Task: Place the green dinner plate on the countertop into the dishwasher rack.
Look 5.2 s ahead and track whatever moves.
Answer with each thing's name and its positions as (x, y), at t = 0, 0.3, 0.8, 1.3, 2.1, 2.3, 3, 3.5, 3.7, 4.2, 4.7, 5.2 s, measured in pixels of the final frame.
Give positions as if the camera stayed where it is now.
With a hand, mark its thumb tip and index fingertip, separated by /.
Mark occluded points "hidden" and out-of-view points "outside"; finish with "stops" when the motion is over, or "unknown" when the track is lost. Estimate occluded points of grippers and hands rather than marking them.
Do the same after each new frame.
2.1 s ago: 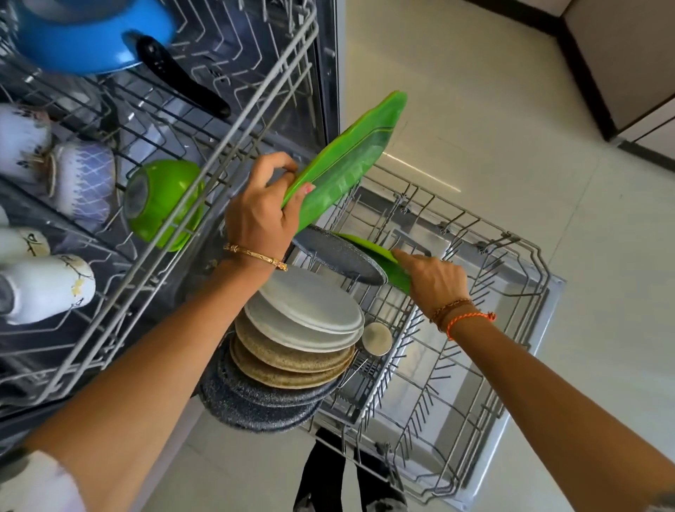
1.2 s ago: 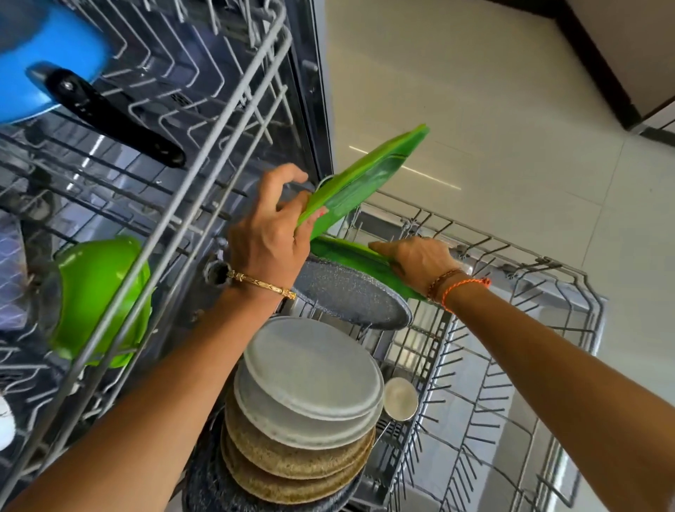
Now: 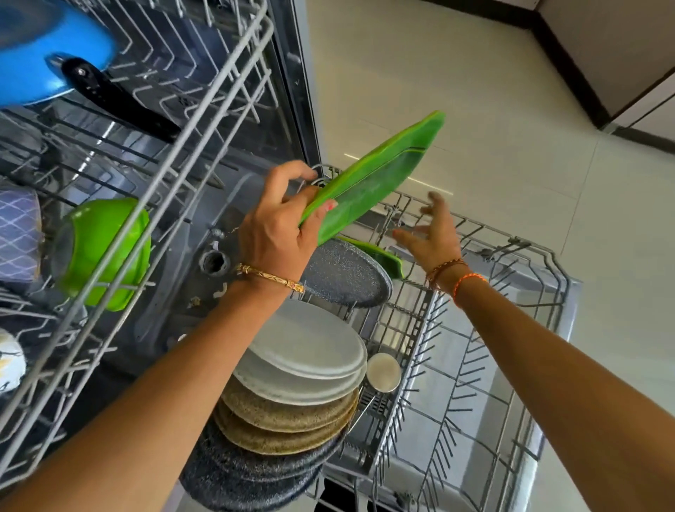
green leaf-shaped plate: (374, 177) (442, 235) (435, 221) (397, 209) (352, 229) (344, 236) (339, 241) (345, 239) (370, 214) (407, 241) (455, 391) (427, 439)
green leaf-shaped plate: (364, 253) (364, 253) (364, 253) (347, 248) (342, 263) (342, 266) (344, 269) (346, 270) (345, 263) (374, 257) stops
grey speckled plate: (340, 272) (340, 272) (340, 272) (338, 283) (343, 293) (344, 294) (343, 291) (342, 291) (340, 290) (334, 270) stops
left hand: (332, 190)/(316, 196) (411, 239)/(382, 225) (355, 236)/(331, 198) (356, 272)/(344, 252) (335, 257)/(325, 259) (335, 256)/(324, 265) (343, 250)/(321, 277) (344, 249)/(329, 268) (358, 256)/(336, 266) (352, 247)/(340, 239) (412, 360)/(432, 310) (376, 422)/(427, 416)
right hand: (389, 230)/(423, 192) (460, 222)/(497, 169) (509, 244)/(500, 238) (456, 213)/(452, 205) (399, 220)/(393, 213) (393, 235)/(376, 221) (399, 251)/(374, 230) (402, 250)/(383, 230) (431, 246)/(413, 219) (467, 279)/(453, 247) (523, 467)/(505, 407) (492, 490)/(461, 437)

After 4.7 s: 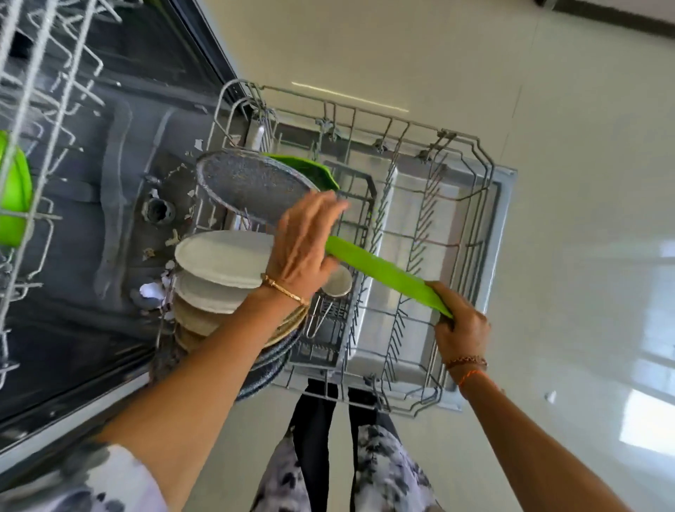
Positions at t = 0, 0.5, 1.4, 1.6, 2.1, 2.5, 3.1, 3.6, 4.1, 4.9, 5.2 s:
green leaf-shaped plate: (380, 271) (372, 323) (372, 346) (371, 360) (362, 363) (361, 362) (363, 368) stops
green leaf-shaped plate: (301, 171) (301, 171) (301, 171) (301, 171) (301, 171) (301, 171) (301, 171) (295, 163) (310, 153) (395, 311) (393, 327)
grey speckled plate: (256, 188) (256, 188) (256, 188) (256, 188) (256, 188) (256, 188) (256, 188) (256, 188) (259, 202) (261, 188) (261, 188)
left hand: (340, 254)/(343, 200) (328, 319)/(368, 303) (344, 343)/(365, 332) (348, 337)/(361, 340) (306, 357)/(350, 331) (310, 366)/(348, 330) (301, 253)/(305, 225) (254, 193)/(260, 147) (247, 222)/(258, 176) (360, 300)/(386, 276) (356, 321)/(377, 321)
right hand: (444, 322)/(430, 280) (432, 353)/(405, 317) (425, 367)/(409, 336) (432, 382)/(409, 353) (419, 382)/(394, 342) (408, 391)/(394, 344) (362, 267)/(372, 237) (305, 161)/(304, 135) (379, 152)/(370, 141) (458, 326)/(438, 306) (452, 348)/(436, 329)

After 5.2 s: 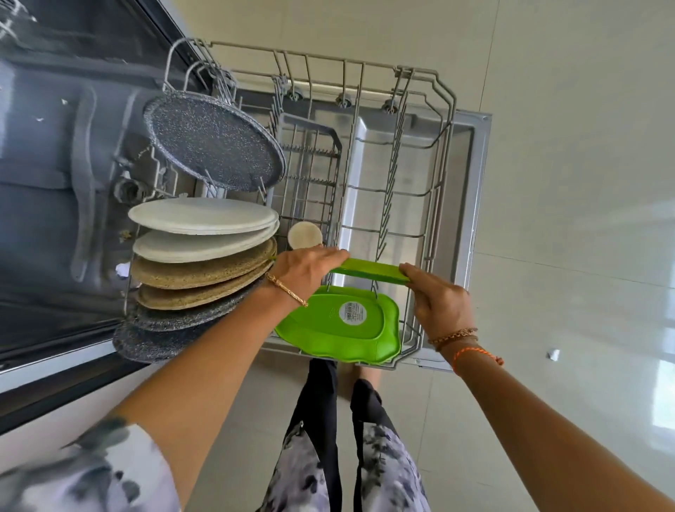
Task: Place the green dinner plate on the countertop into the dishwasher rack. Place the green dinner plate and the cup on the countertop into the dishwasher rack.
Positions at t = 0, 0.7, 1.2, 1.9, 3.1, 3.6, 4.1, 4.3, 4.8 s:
green leaf-shaped plate: (356, 269) (341, 273) (338, 281) (319, 351) hidden hidden hidden hidden hidden
left hand: (314, 263)/(339, 264) (313, 271)/(340, 247) (322, 283)/(339, 256) (268, 332)/(290, 316) unknown
right hand: (413, 279)/(399, 265) (400, 295)/(384, 272) (400, 297)/(386, 266) (393, 299)/(387, 257) unknown

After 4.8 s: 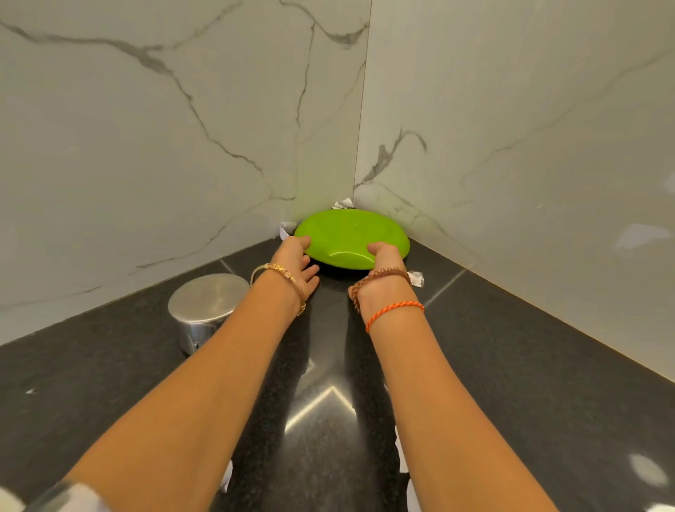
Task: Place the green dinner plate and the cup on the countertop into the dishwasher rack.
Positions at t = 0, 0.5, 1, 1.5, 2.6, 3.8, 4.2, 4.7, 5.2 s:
round green dinner plate: (351, 238) (367, 257) (446, 236) (3, 392) outside hidden hidden hidden hidden
steel cup with wire handle: (208, 311) (208, 311) (208, 311) hidden (237, 276) hidden hidden hidden hidden
left hand: (311, 239)/(307, 248) (337, 258)/(329, 272) (356, 241)/(323, 253) outside outside unknown
right hand: (357, 248)/(366, 267) (400, 260)/(389, 268) (480, 239)/(474, 229) outside (244, 350)/(246, 347) unknown

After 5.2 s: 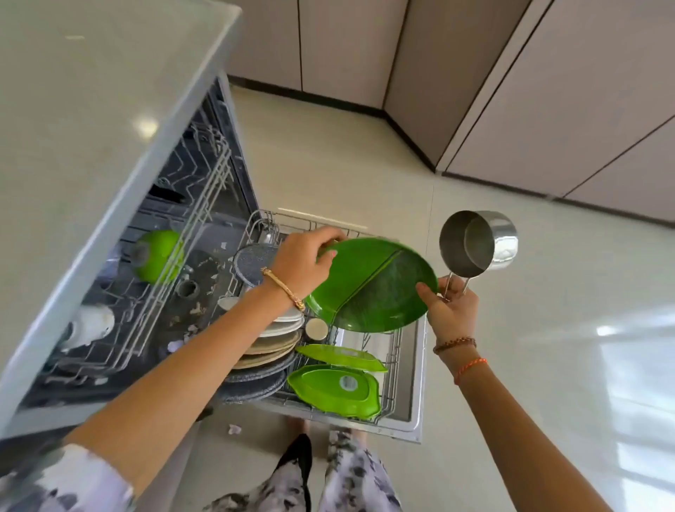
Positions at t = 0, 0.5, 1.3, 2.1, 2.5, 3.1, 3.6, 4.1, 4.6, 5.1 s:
round green dinner plate: (367, 285) (366, 317) (360, 344) (354, 350) (341, 348) stops
steel cup with wire handle: (478, 243) (413, 288) (375, 325) (375, 299) (365, 283) (330, 286) (328, 287) (327, 281) (325, 277) (328, 275)
left hand: (334, 246)/(344, 228) (334, 305)/(351, 299) (330, 333)/(345, 327) (322, 339)/(340, 329) (312, 329)/(324, 317) (296, 293)/(302, 284) (300, 297)/(304, 291) (303, 295)/(306, 289) stops
right hand: (419, 287)/(433, 290) (397, 326)/(399, 320) (383, 350)/(387, 341) (372, 319)/(379, 327) (363, 296)/(365, 305) (320, 299)/(330, 302) (321, 311)/(318, 306) (323, 310)/(318, 301) (315, 301)/(314, 299) (323, 280)/(326, 289)

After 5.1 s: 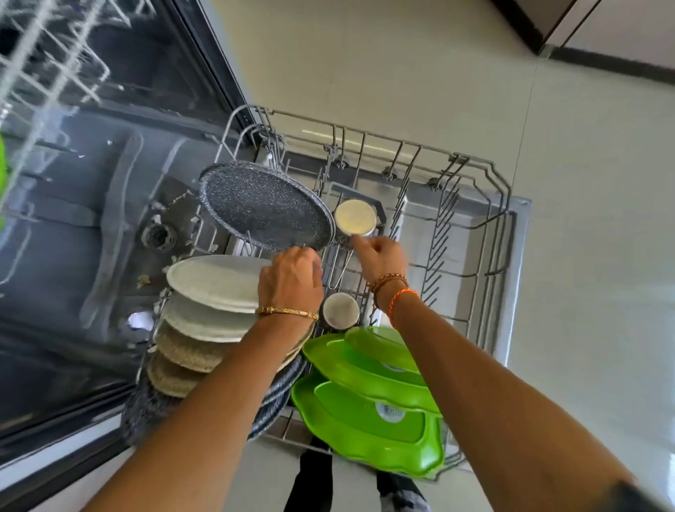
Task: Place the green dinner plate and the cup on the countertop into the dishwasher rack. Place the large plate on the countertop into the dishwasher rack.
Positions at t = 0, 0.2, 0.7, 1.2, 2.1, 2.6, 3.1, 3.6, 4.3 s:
left hand: (311, 257)/(314, 254) (279, 270)/(296, 274) unknown
right hand: (354, 235)/(359, 252) (371, 171)/(385, 194) unknown

